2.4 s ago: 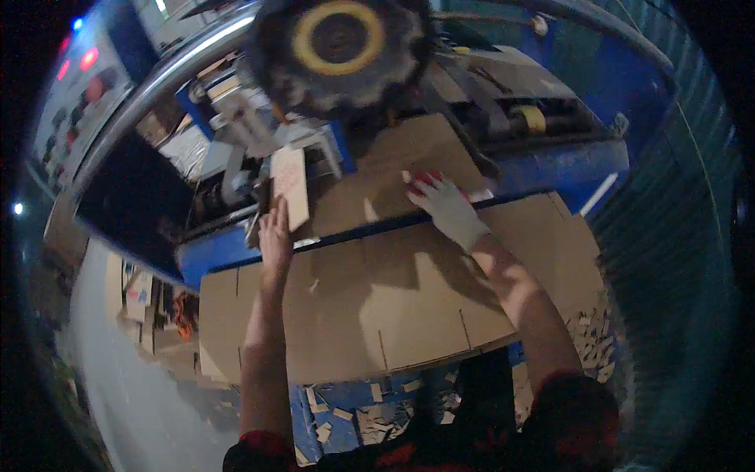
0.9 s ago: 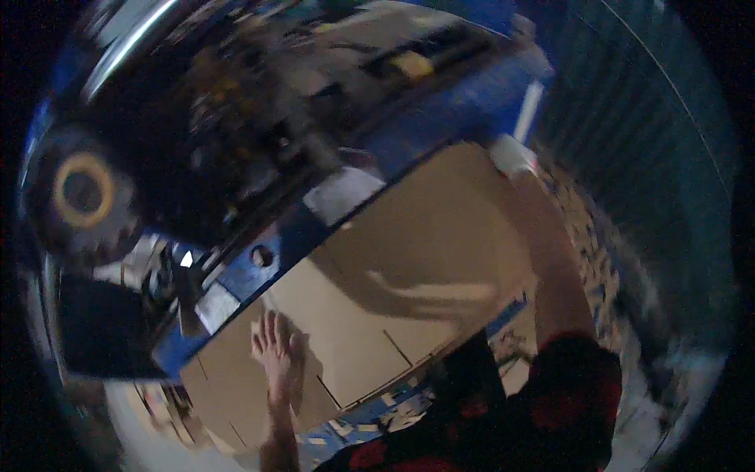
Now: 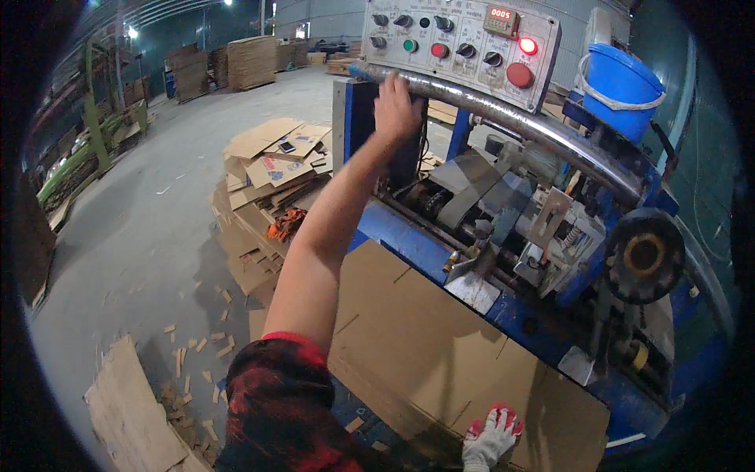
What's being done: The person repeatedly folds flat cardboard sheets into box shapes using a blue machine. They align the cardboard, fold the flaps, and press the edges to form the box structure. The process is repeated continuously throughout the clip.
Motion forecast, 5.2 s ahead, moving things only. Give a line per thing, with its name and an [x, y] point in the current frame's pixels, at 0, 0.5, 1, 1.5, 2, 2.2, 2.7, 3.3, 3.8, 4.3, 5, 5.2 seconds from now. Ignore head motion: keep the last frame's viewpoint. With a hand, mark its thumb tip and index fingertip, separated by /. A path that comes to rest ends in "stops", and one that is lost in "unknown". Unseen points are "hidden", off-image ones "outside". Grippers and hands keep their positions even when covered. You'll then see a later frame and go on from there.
brown cardboard box blank: [454, 360] [454, 360] [454, 360] [454, 360] [460, 368] [462, 366] [458, 373] [481, 372] [480, 378] [463, 392] [510, 319] [534, 289]
left hand: [418, 103]/[403, 82] [401, 48]/[399, 52] [396, 54]/[391, 41] [332, 289]/[318, 268] [341, 300]/[324, 281] [340, 299]/[334, 278] [317, 287]/[312, 265] [323, 281]/[312, 262] [316, 274]/[295, 255] [323, 317]/[317, 290] [461, 295]/[479, 279] [487, 265]/[488, 246]
right hand: [476, 429]/[496, 414] [475, 429]/[496, 412] [481, 420]/[504, 403] [484, 413]/[514, 401] [551, 460]/[576, 459] [551, 464]/[575, 464] [545, 464]/[570, 463] [539, 462]/[570, 468] outside outside/[529, 471] [557, 385]/[557, 365] [578, 348]/[582, 335]

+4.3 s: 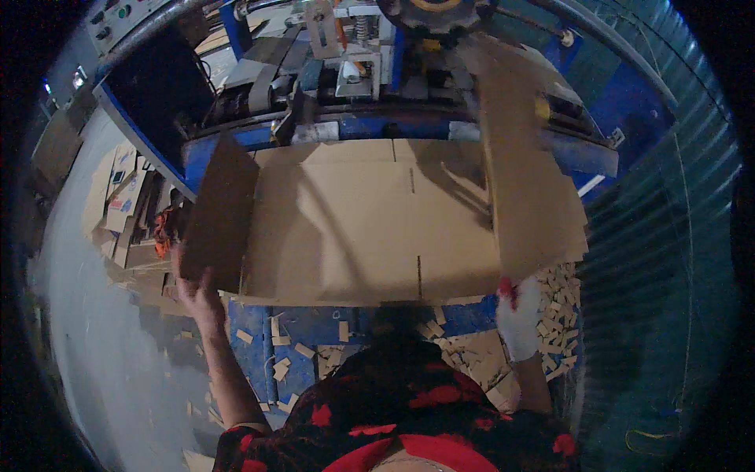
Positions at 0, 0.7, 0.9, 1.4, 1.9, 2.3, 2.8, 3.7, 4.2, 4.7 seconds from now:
brown cardboard box blank: [377, 230] [377, 140] [384, 103] hidden hidden hidden hidden hidden hidden hidden
brown cardboard box blank: hidden [390, 205] [390, 205] [377, 213] [402, 229] [383, 221] [388, 153] hidden hidden hidden
brown cardboard box blank: hidden hidden hidden hidden [401, 155] [401, 155] [401, 155] [376, 237] [387, 235] [386, 190]
left hand: [210, 269]/[190, 252] [306, 151]/[311, 126] [316, 111]/[306, 96] [207, 245]/[192, 246] [204, 264]/[175, 267] [193, 258]/[174, 250] [317, 190]/[318, 158] [211, 270]/[183, 262] [181, 258]/[156, 243] [294, 238]/[291, 202]
right hand: [499, 290]/[507, 261] [467, 167]/[452, 150] [465, 125]/[461, 113] [513, 246]/[523, 222] [558, 284]/[579, 274] [471, 293]/[456, 270] [472, 195]/[452, 177] [529, 262]/[547, 241] [563, 282]/[581, 270] [470, 239]/[453, 221]

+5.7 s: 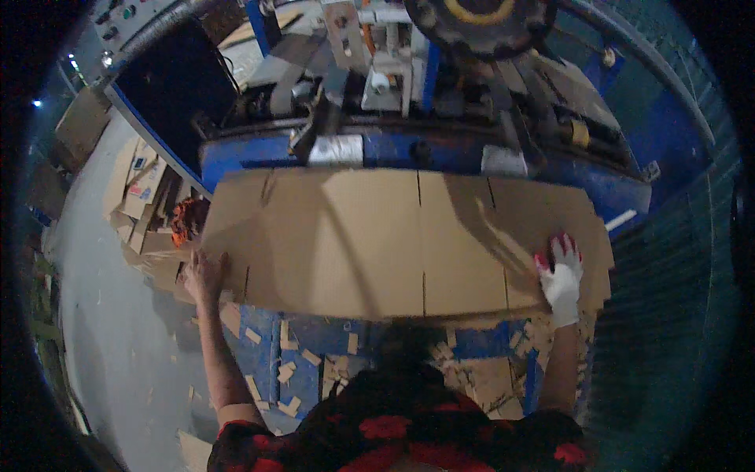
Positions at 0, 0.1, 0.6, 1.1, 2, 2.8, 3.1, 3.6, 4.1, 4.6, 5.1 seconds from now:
brown cardboard box blank: [401, 242] [403, 258] [415, 284] [412, 243] hidden hidden hidden hidden hidden hidden hidden
brown cardboard box blank: hidden hidden [420, 183] [420, 183] [420, 183] [430, 286] [412, 270] [429, 141] hidden hidden hidden
brown cardboard box blank: hidden hidden hidden hidden hidden [514, 245] [514, 245] [514, 245] [514, 245] [523, 315] [476, 325]
left hand: [222, 257]/[197, 251] [226, 278]/[203, 267] [208, 288]/[184, 264] [315, 275]/[312, 240] [251, 212]/[243, 196] [218, 300]/[208, 271] [288, 283]/[290, 253] [336, 150]/[343, 124] [242, 216]/[229, 202] [220, 285]/[197, 275] [274, 293]/[270, 267]
right hand: [543, 257]/[556, 235] [540, 293]/[558, 270] [585, 334]/[605, 322] [483, 309]/[468, 289] [527, 208]/[547, 187] [535, 347]/[553, 327] [465, 330]/[450, 307] [477, 172]/[460, 158] [520, 207]/[534, 185] [586, 335]/[602, 346] [458, 356]/[451, 328]

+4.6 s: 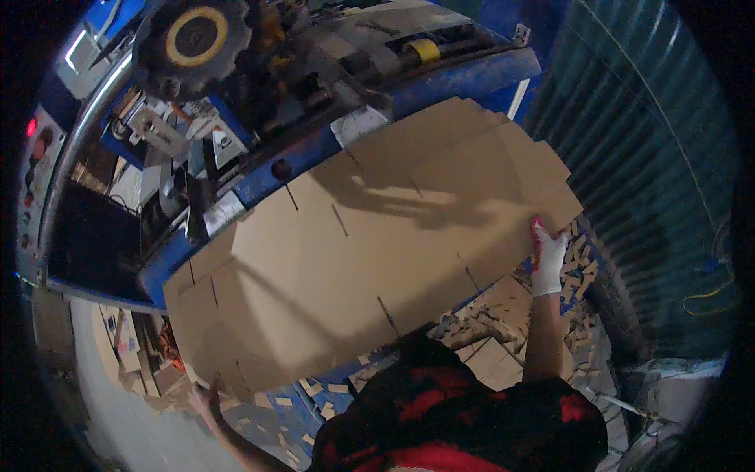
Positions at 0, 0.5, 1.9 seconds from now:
brown cardboard box blank: [360, 269] [310, 306] hidden
brown cardboard box blank: [330, 179] [330, 179] [326, 261]
left hand: [218, 377]/[199, 381] [250, 358]/[231, 340] [219, 363]/[203, 365]
right hand: [546, 219]/[570, 217] [415, 319]/[388, 301] [486, 206]/[506, 168]

